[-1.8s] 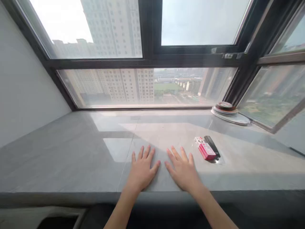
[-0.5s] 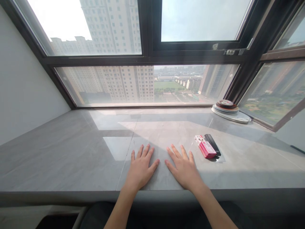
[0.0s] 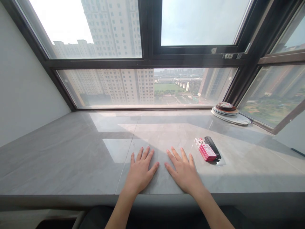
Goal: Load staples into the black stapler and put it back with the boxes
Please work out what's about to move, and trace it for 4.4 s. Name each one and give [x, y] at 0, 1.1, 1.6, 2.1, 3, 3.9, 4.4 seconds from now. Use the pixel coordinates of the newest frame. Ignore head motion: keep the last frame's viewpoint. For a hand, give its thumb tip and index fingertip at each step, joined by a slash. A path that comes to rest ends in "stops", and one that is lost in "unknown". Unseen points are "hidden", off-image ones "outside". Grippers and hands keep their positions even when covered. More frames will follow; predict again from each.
black stapler: [213, 148] [213, 148] [213, 148] [213, 148] [213, 148] [182, 152] [166, 155]
red staple box: [208, 151] [208, 151] [208, 151] [208, 151] [208, 151] [176, 154] [151, 154]
red staple box: [207, 155] [207, 155] [207, 155] [207, 155] [207, 155] [176, 160] hidden
red staple box: [207, 158] [207, 158] [207, 158] [207, 158] [207, 158] [176, 163] hidden
small white patterned box: [200, 142] [200, 142] [200, 142] [200, 142] [200, 142] [174, 143] [152, 144]

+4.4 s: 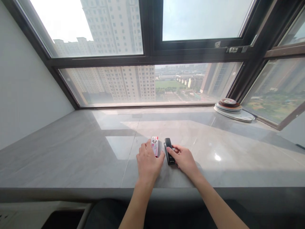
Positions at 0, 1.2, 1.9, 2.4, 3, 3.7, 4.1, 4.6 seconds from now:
black stapler: [169, 151] [176, 154] [176, 153] [176, 149] [160, 149] [168, 148] [169, 149] [168, 146]
red staple box: [154, 150] [143, 145] [121, 156] stops
red staple box: hidden [144, 147] [129, 142] stops
red staple box: hidden [151, 153] [152, 152] [158, 159] [162, 161] [159, 162] [163, 162] [161, 162]
small white patterned box: [155, 141] [155, 132] stops
left hand: [161, 150]/[152, 141] [148, 144]/[144, 141] [154, 151]/[151, 147] [163, 161]/[160, 155] [157, 167]/[156, 153] [156, 167]/[155, 159] [155, 167]/[155, 157] [155, 167]/[155, 156]
right hand: [169, 148]/[170, 148] [177, 151]/[176, 150] [174, 153]/[176, 145] [178, 152]/[175, 146] [166, 135]/[165, 136] [163, 157]/[169, 165] [168, 150]/[167, 152] [163, 148]/[162, 149]

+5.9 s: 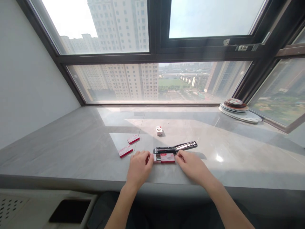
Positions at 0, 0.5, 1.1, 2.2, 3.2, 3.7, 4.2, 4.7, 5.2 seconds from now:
black stapler: [174, 149] [175, 149] [166, 147] [167, 145] [173, 139] [162, 146] [130, 146] stops
red staple box: [165, 158] [166, 159] [166, 159] [127, 150] hidden hidden hidden hidden hidden
small white patterned box: [159, 130] [159, 130] [159, 130] [159, 130] [156, 129] [151, 137] [125, 139] stops
left hand: [152, 154]/[151, 161] [165, 161]/[164, 153] [165, 163]/[165, 153] [132, 153]/[129, 151] [163, 135]/[159, 126] [155, 146]/[158, 138] [125, 145]/[129, 139] stops
right hand: [177, 155]/[180, 162] [200, 158]/[204, 156] [168, 143]/[169, 140] [165, 145]/[167, 142] [173, 140]/[172, 136] [161, 145]/[160, 142] [130, 147]/[131, 146] [131, 155]/[131, 143] [133, 157]/[133, 143]

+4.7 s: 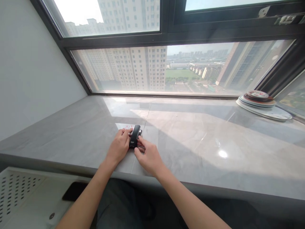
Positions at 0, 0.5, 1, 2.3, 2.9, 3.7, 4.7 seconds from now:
left hand: [128, 136]/[133, 129] [129, 135]/[133, 130] [128, 134]/[132, 128] [173, 151]/[172, 137] [173, 151]/[171, 137] [173, 152]/[171, 138] [173, 154]/[170, 139]
right hand: [136, 148]/[136, 135] [138, 150]/[138, 136] [153, 147]/[151, 134] unknown

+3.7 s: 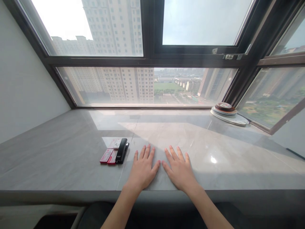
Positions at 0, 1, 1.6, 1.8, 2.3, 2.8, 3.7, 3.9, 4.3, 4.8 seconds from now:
black stapler: [122, 151] [122, 151] [122, 150] [132, 149] [160, 148] [171, 148] stops
red staple box: [113, 158] [113, 158] [113, 158] [113, 158] [113, 158] [113, 158] [119, 160] [144, 165] [165, 163] [168, 163]
left hand: [159, 162]/[156, 149] [158, 163]/[156, 150] [157, 170]/[162, 160] [154, 168]/[158, 169] [162, 166]/[163, 153] [160, 163]/[159, 151] [118, 167]/[117, 159] [142, 170]/[144, 160] [163, 170]/[163, 158] [161, 168]/[162, 155]
right hand: [164, 162]/[165, 150] [163, 164]/[165, 150] [113, 150]/[127, 137] [126, 148]/[130, 140] [157, 149]/[157, 145] [191, 140]/[185, 140] [182, 161]/[181, 164] [174, 162]/[173, 166] [169, 160]/[174, 167] [172, 158]/[173, 160]

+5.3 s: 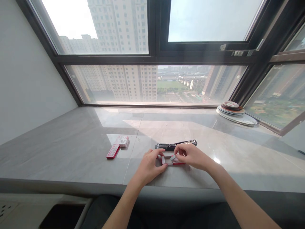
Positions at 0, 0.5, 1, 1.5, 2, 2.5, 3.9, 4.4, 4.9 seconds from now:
black stapler: [175, 145] [175, 145] [177, 146] [177, 149] [179, 150] [172, 150] [171, 152] stops
red staple box: [113, 152] [113, 152] [113, 152] [113, 152] [113, 152] [113, 152] [113, 152] [130, 161] [166, 158]
silver strip of staples: [173, 158] [167, 160] [164, 152] [166, 151] hidden hidden hidden hidden hidden
left hand: [166, 165]/[167, 152] [162, 158]/[165, 156] [164, 154]/[162, 150] [165, 157]/[163, 153] [165, 157]/[163, 152] [165, 156]/[163, 151] [156, 155]/[156, 145] [134, 166]/[131, 153] [170, 169]/[171, 154]
right hand: [178, 156]/[176, 158] [174, 167]/[172, 160] [167, 155]/[164, 155] [168, 152]/[165, 149] [182, 155]/[182, 157] [173, 145]/[175, 144] [172, 148]/[172, 146] [172, 149]/[172, 149] [172, 150]/[172, 150]

